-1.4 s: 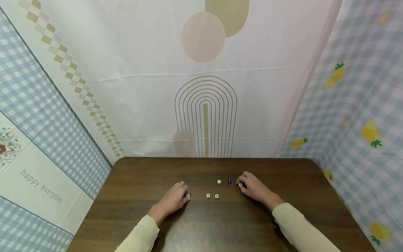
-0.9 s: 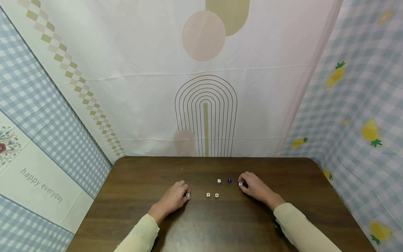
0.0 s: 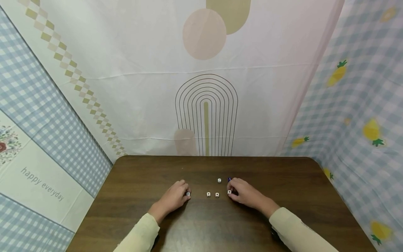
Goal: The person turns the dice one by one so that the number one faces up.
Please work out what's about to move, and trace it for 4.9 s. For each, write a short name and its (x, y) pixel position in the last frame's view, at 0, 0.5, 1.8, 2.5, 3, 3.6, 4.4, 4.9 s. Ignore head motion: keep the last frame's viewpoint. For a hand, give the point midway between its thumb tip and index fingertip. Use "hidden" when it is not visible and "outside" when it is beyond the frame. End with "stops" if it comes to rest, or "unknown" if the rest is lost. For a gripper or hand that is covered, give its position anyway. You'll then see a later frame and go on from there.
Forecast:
right hand: (230, 193) (226, 196) (231, 183) (230, 180) stops

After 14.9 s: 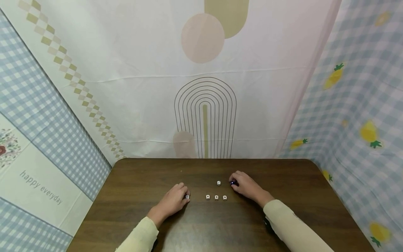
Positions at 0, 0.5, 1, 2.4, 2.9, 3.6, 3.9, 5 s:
blue die: (233, 183) (235, 191) (234, 198) stops
right hand: (232, 184) (235, 193) (235, 199) (220, 181) (219, 182) stops

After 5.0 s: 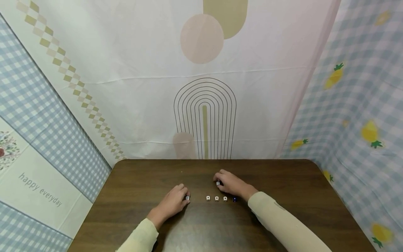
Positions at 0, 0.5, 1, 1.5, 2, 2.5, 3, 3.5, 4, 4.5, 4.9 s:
white die: (218, 183) (218, 184) (218, 184) (218, 184) (218, 183) (219, 183) (218, 184) (219, 184) (219, 183) (220, 182) (230, 182)
right hand: (217, 183) (218, 184) (219, 184) (218, 184) (219, 184) (219, 183) (219, 184) (218, 184) (218, 184) (220, 183) (230, 183)

